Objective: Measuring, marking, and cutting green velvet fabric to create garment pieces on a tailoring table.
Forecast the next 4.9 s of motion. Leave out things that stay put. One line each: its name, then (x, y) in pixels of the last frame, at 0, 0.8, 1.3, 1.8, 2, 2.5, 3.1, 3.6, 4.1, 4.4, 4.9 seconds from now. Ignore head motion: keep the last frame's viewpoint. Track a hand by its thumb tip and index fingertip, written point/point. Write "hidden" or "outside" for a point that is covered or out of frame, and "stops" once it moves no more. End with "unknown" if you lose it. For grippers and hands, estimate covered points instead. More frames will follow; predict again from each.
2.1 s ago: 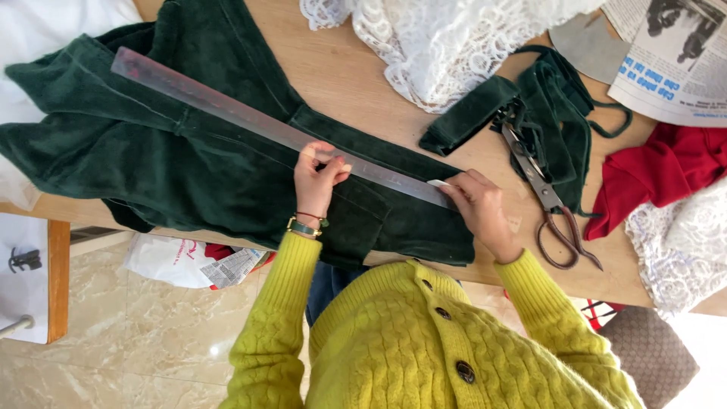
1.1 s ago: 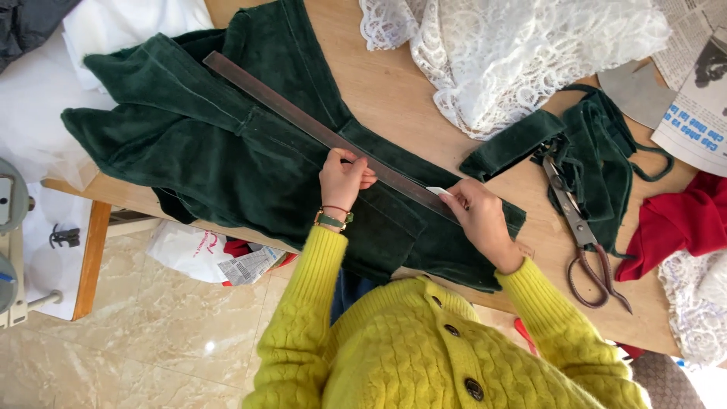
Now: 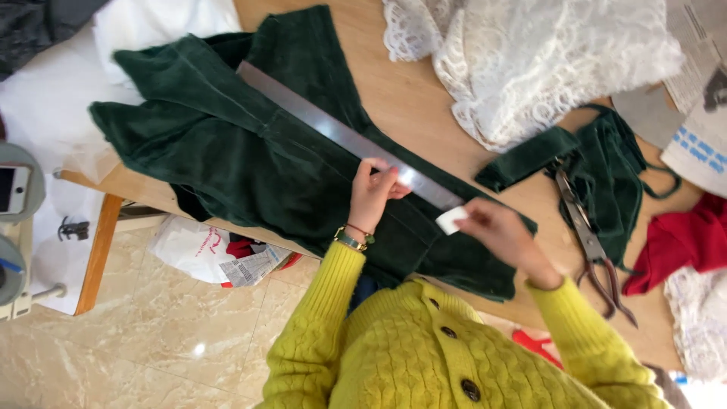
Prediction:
clear plastic ruler: (384, 160) (571, 123) stops
white tailor's chalk: (452, 220) (569, 158) stops
large tailor's scissors: (590, 243) (590, 243) (582, 248) (617, 294) (621, 305) (586, 273) (577, 263) (554, 251) (545, 249) (534, 247) (511, 228)
left hand: (393, 169)/(388, 168) (487, 291)/(516, 258) (464, 239)/(465, 224) (521, 294)/(518, 258) (509, 271)/(515, 257) (514, 274)/(514, 265) (514, 273)/(516, 265) (518, 276)/(520, 268) (517, 276)/(518, 269) (518, 278)/(517, 272) (516, 281)/(516, 276)
right hand: (455, 224)/(459, 217) (594, 275)/(607, 258) (587, 304)/(606, 280) (622, 335)/(613, 315) (647, 328)/(615, 331) (604, 299)/(572, 268) (578, 273)/(568, 278) (557, 259)/(554, 265) (542, 255)/(561, 271) (532, 253)/(554, 272) (508, 237)/(529, 250)

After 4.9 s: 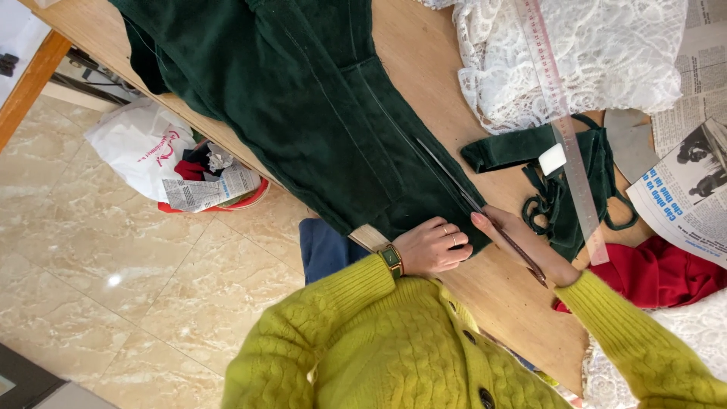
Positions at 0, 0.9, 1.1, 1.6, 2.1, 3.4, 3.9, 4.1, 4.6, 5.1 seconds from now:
large tailor's scissors: (476, 208) (443, 172) (430, 157) (411, 141) (410, 130) (373, 110) (464, 173) (478, 163) (470, 157) (451, 122)
green velvet garment: (295, 80) (295, 80) (295, 80) (295, 80) (295, 80) (295, 80) (295, 80) (295, 80) (295, 80) (287, 66)
left hand: (465, 256)/(466, 251) (461, 258)/(463, 252) (459, 260)/(462, 252) (454, 265)/(459, 256) (341, 79)/(340, 54) (334, 79)/(333, 55) (351, 137)/(356, 111) (358, 194)/(371, 181) outside outside
right hand: (471, 212)/(485, 233) (442, 182)/(458, 205) (430, 170)/(441, 190) (410, 151)/(430, 182) (410, 149)/(418, 177) (373, 136)/(384, 161) (449, 213)/(476, 201) (469, 199)/(497, 178) (473, 196)/(492, 166) (356, 116)/(366, 98)

